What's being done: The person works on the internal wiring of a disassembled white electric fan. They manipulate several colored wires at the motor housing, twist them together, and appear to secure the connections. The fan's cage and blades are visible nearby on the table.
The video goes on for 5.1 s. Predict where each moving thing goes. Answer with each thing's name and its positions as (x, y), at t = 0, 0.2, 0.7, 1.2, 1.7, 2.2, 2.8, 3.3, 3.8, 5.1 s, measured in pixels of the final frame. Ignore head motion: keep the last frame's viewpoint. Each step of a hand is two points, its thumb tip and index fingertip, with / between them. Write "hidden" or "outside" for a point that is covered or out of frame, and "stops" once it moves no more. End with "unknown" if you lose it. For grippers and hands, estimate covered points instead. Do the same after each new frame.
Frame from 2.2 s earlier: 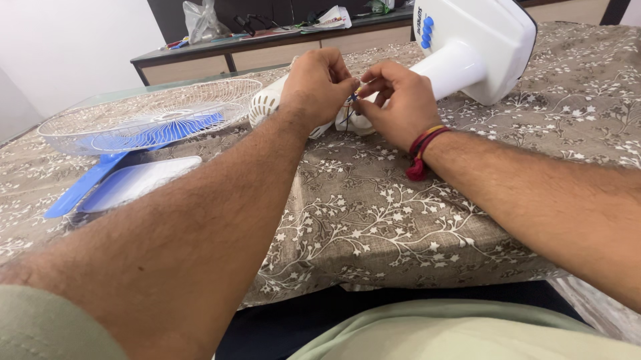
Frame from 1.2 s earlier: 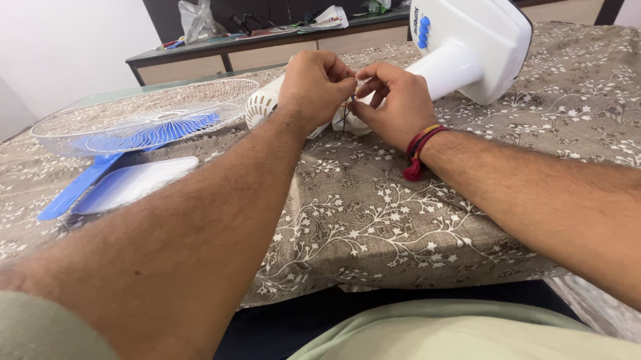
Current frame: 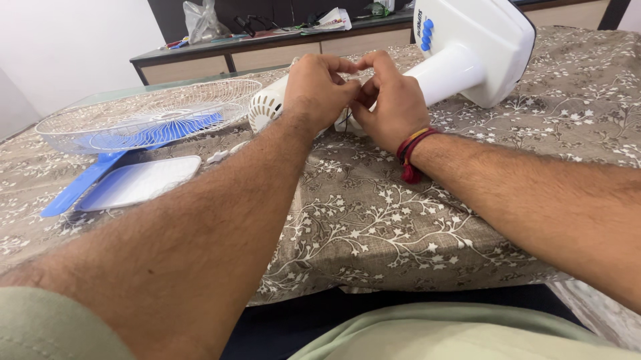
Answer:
bundle of thin colored fan wires: (350, 108) (352, 107) (347, 99) (346, 105) (350, 98) (355, 93) (360, 81) (360, 87) (358, 94) (357, 98)
left hand: (355, 86)/(354, 71) (364, 87)/(356, 84) (359, 73)/(337, 65) (331, 77)/(327, 59) (327, 115)/(291, 85) (328, 113)/(290, 72) (369, 61)/(366, 52) (372, 64)/(358, 67) (361, 70)/(355, 67) (363, 74)/(353, 74)
right hand: (353, 101)/(362, 67) (358, 101)/(369, 71) (350, 100)/(363, 98) (355, 99)/(362, 97) (355, 89)/(371, 105) (368, 90)/(379, 102) (366, 89)/(384, 92) (362, 94)/(370, 81) (374, 82)/(368, 53) (355, 93)/(369, 60)

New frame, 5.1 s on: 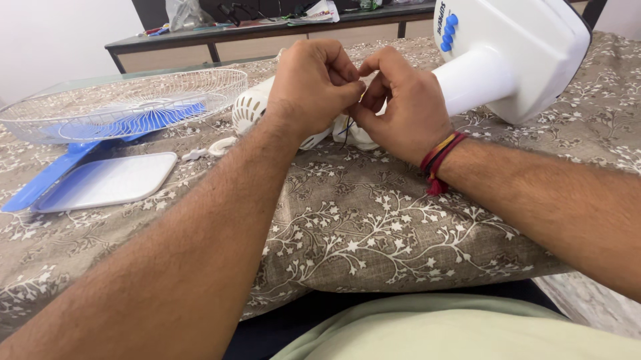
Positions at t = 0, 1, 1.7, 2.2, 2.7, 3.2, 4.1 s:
bundle of thin colored fan wires: (352, 112) (354, 106) (353, 111) (353, 107) (358, 105) (363, 99) (358, 106)
left hand: (358, 86)/(347, 85) (363, 90)/(353, 88) (363, 89)/(347, 83) (358, 88)/(346, 76) (369, 95)/(359, 79) (372, 83)/(378, 72) (376, 86)/(372, 82)
right hand: (350, 106)/(365, 72) (363, 110)/(371, 60) (351, 110)/(367, 90) (354, 110)/(367, 73) (360, 106)/(378, 106) (363, 106)/(378, 109) (364, 102)/(379, 112)

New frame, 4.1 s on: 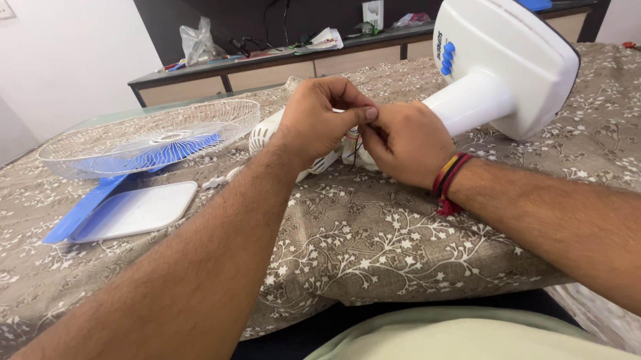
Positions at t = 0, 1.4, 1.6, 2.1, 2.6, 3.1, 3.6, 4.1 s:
left hand: (374, 115)/(370, 111) (366, 118)/(365, 114) (367, 120)/(370, 111) (350, 109)/(360, 97) (356, 130)/(368, 107) (354, 125)/(365, 98) (365, 120)/(356, 97) (364, 114)/(362, 104)
right hand: (363, 130)/(378, 138) (362, 136)/(371, 135) (365, 136)/(380, 141) (363, 135)/(381, 145) (368, 137)/(386, 145) (362, 137)/(366, 139) (368, 141)/(368, 142) (368, 143)/(383, 140)

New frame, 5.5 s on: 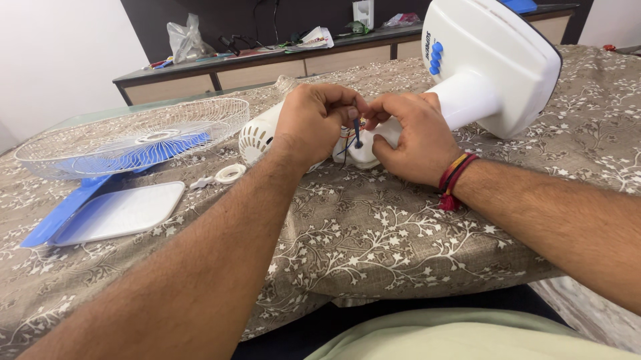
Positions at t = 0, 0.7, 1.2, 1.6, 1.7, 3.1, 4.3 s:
bundle of thin colored fan wires: (356, 128) (367, 116) (359, 137) (358, 131) (359, 131) (359, 130) (358, 124)
left hand: (356, 111)/(364, 109) (362, 118)/(362, 112) (354, 118)/(355, 116) (351, 117)/(348, 112) (362, 113)/(358, 111) (353, 125)/(343, 131) (357, 131)/(348, 137)
right hand: (380, 140)/(365, 110) (363, 136)/(368, 126) (352, 135)/(342, 133) (353, 137)/(358, 127) (357, 136)/(361, 124) (358, 140)/(364, 129) (360, 141)/(364, 114)

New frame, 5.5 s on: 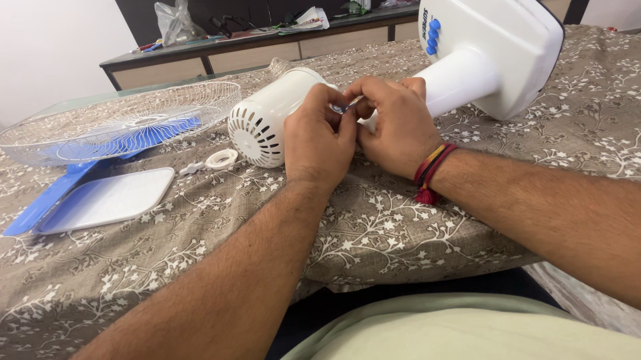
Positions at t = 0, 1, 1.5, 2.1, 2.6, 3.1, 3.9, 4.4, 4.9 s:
left hand: (351, 113)/(340, 106) (344, 96)/(345, 96) (352, 115)/(352, 111) (356, 115)/(348, 111) (346, 121)/(341, 121) (348, 119)/(340, 98) (352, 118)/(347, 113) (351, 117)/(347, 103) (352, 118)/(348, 116)
right hand: (356, 127)/(348, 100) (351, 99)/(350, 99) (342, 103)/(361, 109) (350, 96)/(370, 99) (337, 108)/(343, 101) (358, 99)/(372, 99) (352, 114)/(362, 113) (345, 104)/(370, 112) (346, 99)/(366, 110)

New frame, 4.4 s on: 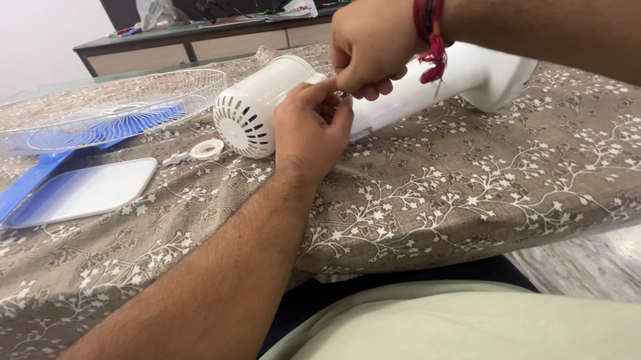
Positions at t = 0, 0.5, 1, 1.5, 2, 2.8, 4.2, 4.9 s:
left hand: (346, 102)/(342, 87) (347, 103)/(343, 101) (345, 100)/(346, 88) (350, 99)/(345, 95) (346, 105)/(338, 104) (355, 101)/(346, 103) (351, 100)/(349, 98) (357, 105)/(345, 106)
right hand: (339, 88)/(366, 96) (341, 82)/(362, 95) (345, 88)/(379, 88) (348, 84)/(360, 78) (342, 88)/(363, 104) (359, 80)/(380, 91) (352, 80)/(357, 87) (358, 87)/(350, 86)

